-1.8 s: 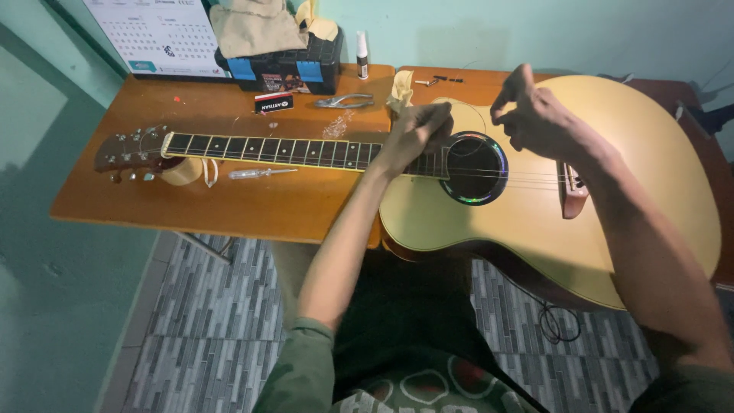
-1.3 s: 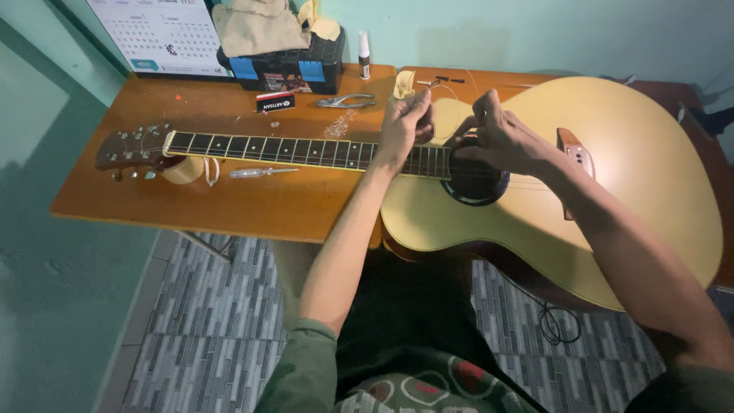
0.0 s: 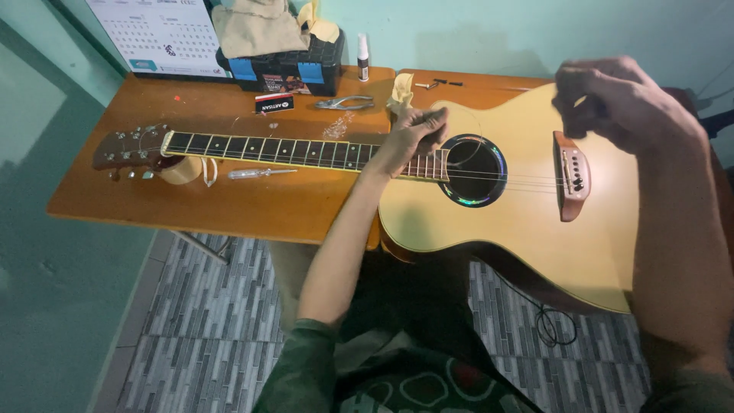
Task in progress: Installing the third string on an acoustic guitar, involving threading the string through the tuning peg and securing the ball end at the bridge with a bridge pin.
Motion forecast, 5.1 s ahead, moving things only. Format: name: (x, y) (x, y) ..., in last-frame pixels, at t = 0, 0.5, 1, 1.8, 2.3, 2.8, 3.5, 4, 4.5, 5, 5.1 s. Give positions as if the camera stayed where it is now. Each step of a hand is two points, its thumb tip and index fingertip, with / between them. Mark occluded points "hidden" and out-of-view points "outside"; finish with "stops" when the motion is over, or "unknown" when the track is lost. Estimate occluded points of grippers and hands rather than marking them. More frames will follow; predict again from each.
thin metal guitar string: (476, 140) (466, 136) (477, 104) (484, 137) (484, 136) (470, 84) (479, 140) (477, 140) (474, 139) (485, 120) (482, 134)
left hand: (449, 115)/(440, 142) (459, 124)/(458, 142) (433, 98)/(446, 122) (447, 109)/(458, 115) (444, 107)/(452, 105) (451, 111)/(457, 111) (451, 115)/(451, 113) (451, 116)/(448, 114) (453, 120)/(449, 117) (451, 115)/(446, 122) (449, 112)/(444, 119)
right hand: (555, 78)/(569, 97) (478, 114)/(473, 127) (510, 100)/(504, 93) (496, 98)/(480, 94) (496, 95)/(484, 94) (482, 104)/(470, 101) (481, 104)/(477, 89) (485, 106)/(479, 107) (486, 120)/(481, 106) (535, 90)/(529, 88) (568, 58)/(572, 63)

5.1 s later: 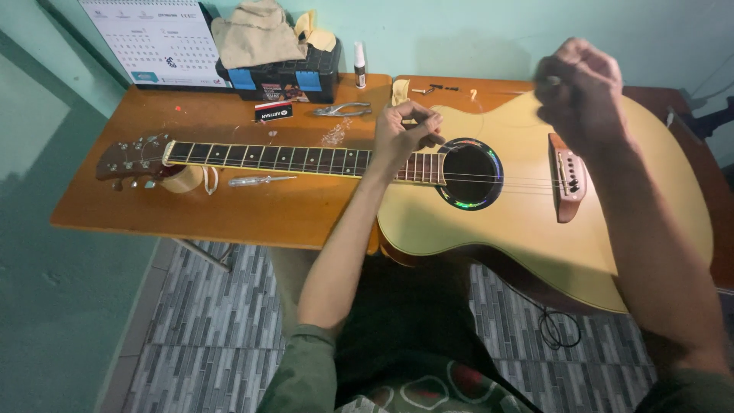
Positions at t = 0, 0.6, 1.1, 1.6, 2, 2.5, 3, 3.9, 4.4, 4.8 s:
thin metal guitar string: (476, 138) (487, 112) (504, 140) (501, 145) (492, 131) (470, 113) (470, 142) (458, 122) (457, 138) (460, 96)
left hand: (443, 117)/(438, 125) (455, 120)/(454, 120) (474, 121)/(469, 118) (469, 125)/(466, 130) (458, 108)/(457, 112) (452, 103)/(457, 105) (449, 97)/(452, 94) (423, 89)/(440, 92) (438, 93)/(453, 102) (438, 94)/(453, 106)
right hand: (557, 63)/(561, 67) (515, 83)/(519, 71) (481, 115)/(481, 109) (507, 85)/(507, 84) (493, 96)/(496, 75) (560, 50)/(584, 25) (485, 109)/(480, 74) (475, 122)/(466, 111) (473, 109)/(468, 105) (502, 118)/(494, 104)

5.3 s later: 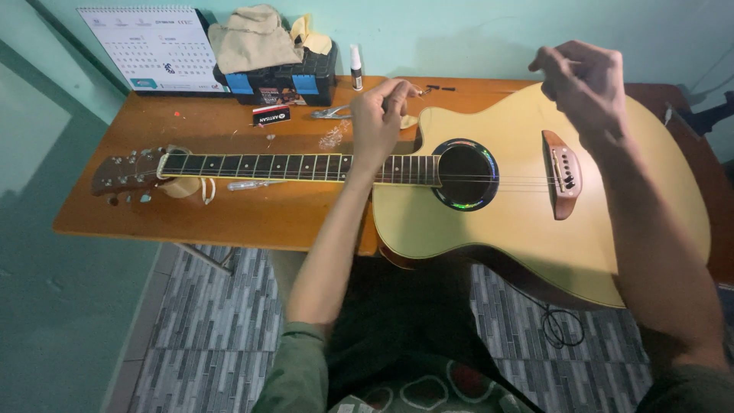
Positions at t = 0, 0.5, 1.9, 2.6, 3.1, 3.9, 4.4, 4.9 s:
thin metal guitar string: (464, 87) (465, 100) (462, 112) (459, 101) (467, 120) (446, 101) (449, 115) (431, 84)
left hand: (408, 82)/(418, 93) (456, 99)/(465, 104) (432, 104)/(444, 106) (427, 102)/(437, 95) (426, 106)/(435, 103) (413, 106)/(427, 105) (432, 109)/(440, 108) (388, 87)/(395, 87)
right hand: (551, 42)/(536, 64) (479, 92)/(471, 92) (469, 98)/(481, 74) (475, 113)/(475, 74) (486, 89)/(475, 79) (485, 90)/(465, 91) (462, 121)/(462, 113) (575, 67)/(570, 63)

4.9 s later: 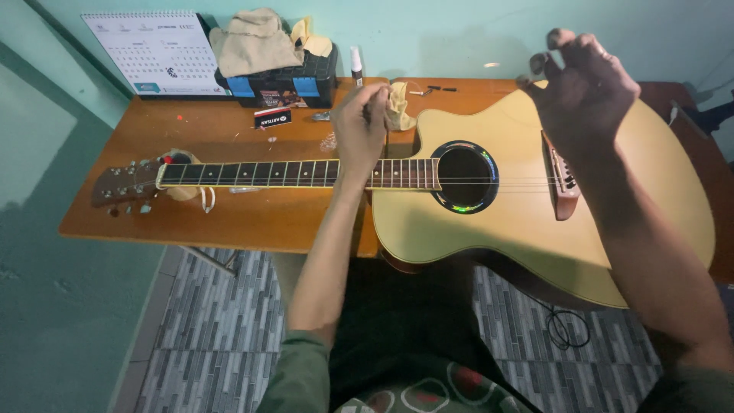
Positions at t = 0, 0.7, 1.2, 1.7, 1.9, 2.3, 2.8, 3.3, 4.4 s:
thin metal guitar string: (430, 87) (452, 93) (452, 94) (456, 123) (454, 111) (460, 109) (445, 103) (458, 111) (466, 102)
left hand: (387, 91)/(394, 90) (438, 97)/(444, 94) (427, 95)/(437, 104) (434, 96)/(442, 97) (445, 97)/(450, 97) (449, 103)/(456, 106) (412, 87)/(420, 94) (449, 100)/(454, 102) (415, 101)/(425, 112)
right hand: (575, 69)/(570, 65) (466, 104)/(455, 97) (480, 92)/(467, 90) (477, 105)/(465, 83) (454, 119)/(466, 77) (486, 100)/(485, 60) (584, 43)/(516, 117) (460, 114)/(449, 90) (678, 20)/(567, 47)

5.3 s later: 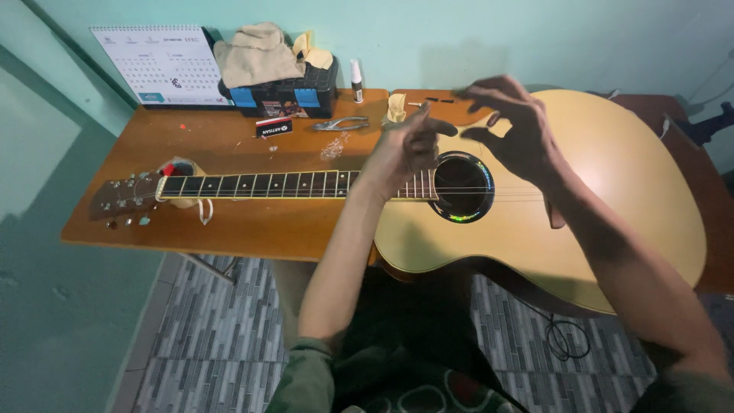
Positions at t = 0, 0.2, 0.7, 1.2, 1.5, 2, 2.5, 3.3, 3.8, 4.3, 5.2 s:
thin metal guitar string: (454, 128) (451, 127) (460, 121) (425, 132) (434, 125) (424, 100) (341, 221) (377, 165) (372, 133) (379, 135) (549, 155)
black bridge pin: (447, 101) (447, 101) (447, 101) (447, 101) (447, 101) (447, 101) (447, 101) (447, 101) (447, 101) (449, 115) (605, 163)
left hand: (427, 102)/(455, 130) (420, 103)/(446, 134) (399, 124)/(419, 76) (363, 140)/(343, 50) (315, 97)/(278, 54) (256, 118)/(233, 94) (355, 164)/(374, 160) (378, 172)/(390, 140) (359, 137)/(368, 136) (371, 141)/(371, 137) (551, 156)/(552, 155)
right hand: (466, 128)/(461, 108) (580, 73)/(471, 74) (549, 71)/(550, 29) (518, 90)/(521, 110) (602, 56)/(592, 65) (626, 50)/(627, 53) (407, 149)/(396, 124) (397, 169)/(396, 170) (453, 101)/(452, 99) (449, 116)/(456, 110) (600, 167)/(599, 153)

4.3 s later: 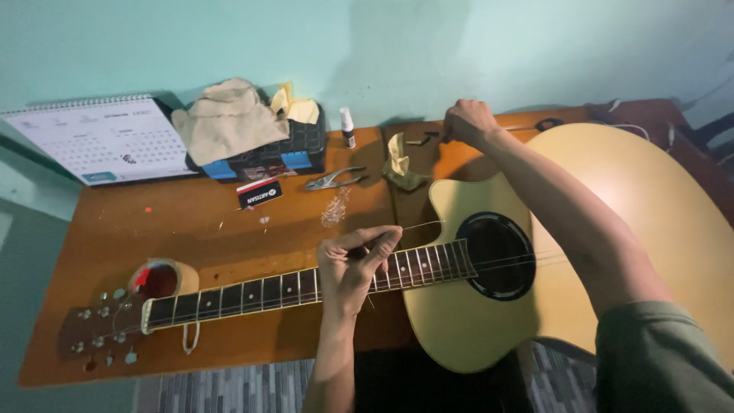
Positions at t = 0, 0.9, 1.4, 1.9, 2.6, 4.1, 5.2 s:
thin metal guitar string: (408, 227) (594, 216) (607, 222) (614, 229) (607, 236) (608, 242) (597, 226)
black bridge pin: (443, 139) (647, 210) (612, 222) (613, 227) (611, 226) (617, 238) (607, 222)
left hand: (401, 238)/(397, 229) (596, 217)/(596, 215) (605, 220)/(610, 221) (613, 227)/(617, 224) (614, 233)/(612, 227) (610, 237)/(615, 245) (576, 229)/(570, 241)
right hand: (444, 142)/(450, 134) (642, 216)/(640, 201) (619, 234)/(618, 219) (616, 233)/(616, 226) (613, 230)/(617, 229) (626, 236)/(617, 238) (621, 232)/(611, 225)

